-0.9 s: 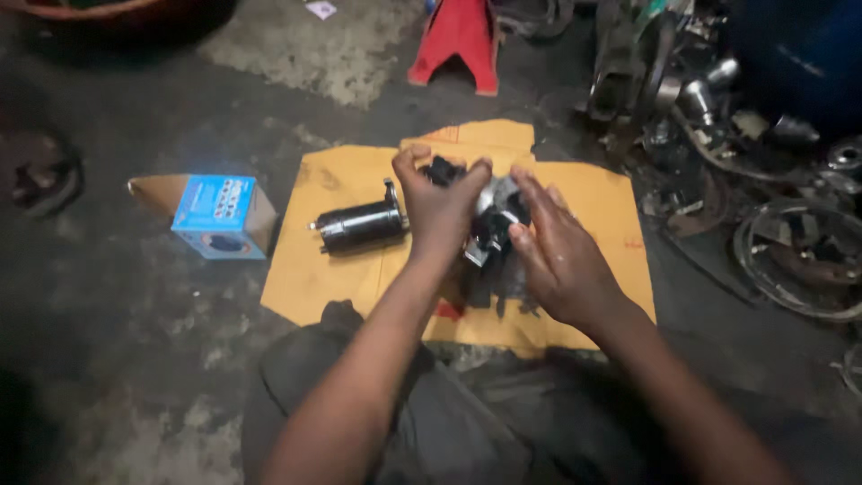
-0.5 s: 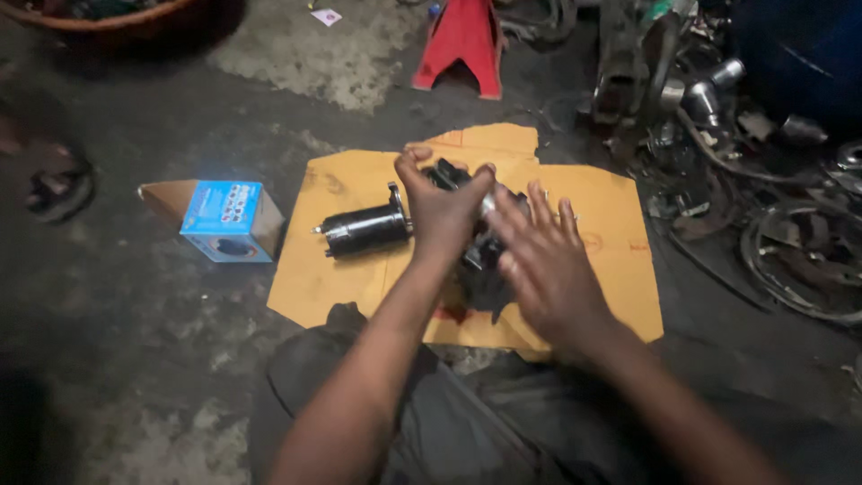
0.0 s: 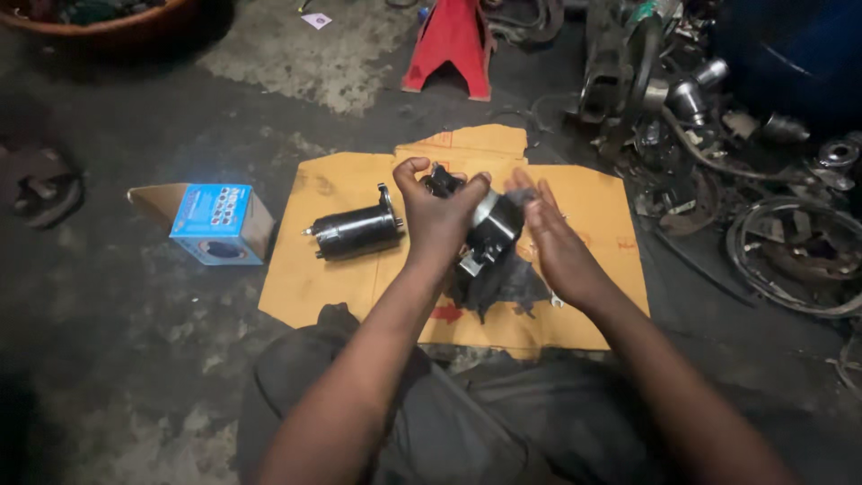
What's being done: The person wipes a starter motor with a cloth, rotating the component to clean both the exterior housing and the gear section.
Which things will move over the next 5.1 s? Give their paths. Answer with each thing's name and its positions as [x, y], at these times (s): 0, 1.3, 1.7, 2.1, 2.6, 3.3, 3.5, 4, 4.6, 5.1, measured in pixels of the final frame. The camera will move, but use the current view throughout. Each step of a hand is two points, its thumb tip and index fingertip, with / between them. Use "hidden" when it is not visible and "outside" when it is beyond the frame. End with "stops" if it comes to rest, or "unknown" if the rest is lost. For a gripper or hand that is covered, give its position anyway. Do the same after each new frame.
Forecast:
black starter motor gear housing with silver band: [485, 216] [509, 192] [587, 157] [617, 153] [633, 147] [548, 181] [518, 163] [502, 174] [495, 171] [456, 167]
grey cloth rag: [509, 276] [510, 264] [549, 290] [506, 255] [523, 272] [513, 305] [509, 270] [554, 198] [538, 256] [474, 232]
left hand: [481, 171]/[428, 157] [432, 148]/[448, 160] [543, 239]/[563, 255] [497, 195]/[523, 207] [522, 253]/[540, 257] [575, 269]/[487, 142] [532, 220]/[464, 137] [477, 167]/[462, 133] [468, 165]/[468, 125] [410, 166]/[422, 139]
right hand: [531, 201]/[519, 179] [523, 228]/[545, 187] [656, 164]/[610, 138] [693, 149]/[645, 123] [702, 145]/[657, 121] [608, 195]/[549, 179] [571, 232]/[524, 212] [547, 240]/[532, 175] [600, 174]/[562, 183] [466, 285]/[462, 228]

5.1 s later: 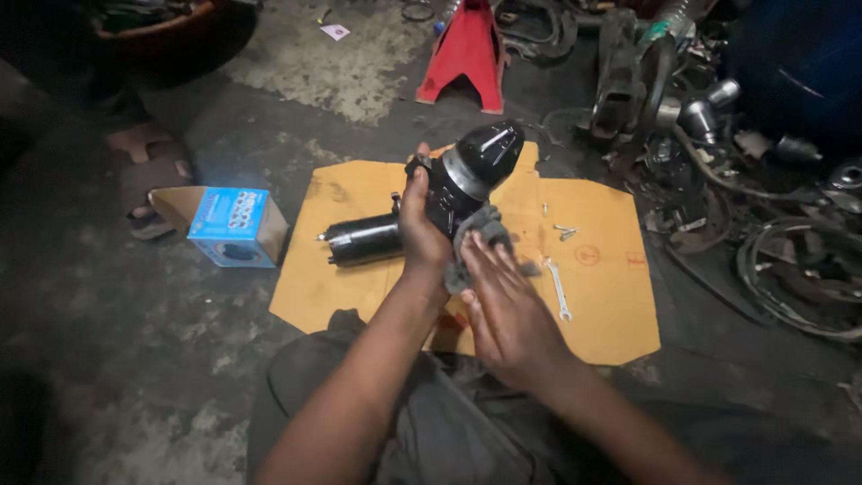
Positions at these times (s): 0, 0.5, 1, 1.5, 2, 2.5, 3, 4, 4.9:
black starter motor gear housing with silver band: [462, 178] [492, 187] [502, 181] [516, 188] [499, 177] [473, 170] [460, 166] [460, 165] [480, 176]
grey cloth rag: [477, 242] [485, 266] [473, 263] [472, 287] [472, 290] [458, 258] [517, 259] [475, 264] [446, 300]
left hand: [417, 175]/[429, 149] [449, 185]/[455, 144] [455, 179]/[463, 136] [480, 197]/[487, 138] [438, 178]/[465, 125] [402, 168]/[441, 129] [377, 163]/[436, 128] [381, 169]/[425, 118] [399, 180]/[449, 128]
right hand: [468, 295]/[466, 239] [493, 263]/[497, 237] [495, 289]/[498, 195] [523, 277]/[532, 187] [496, 276]/[481, 249] [474, 255]/[455, 202] [578, 217]/[573, 188] [528, 224]/[489, 207] [455, 271]/[453, 260]

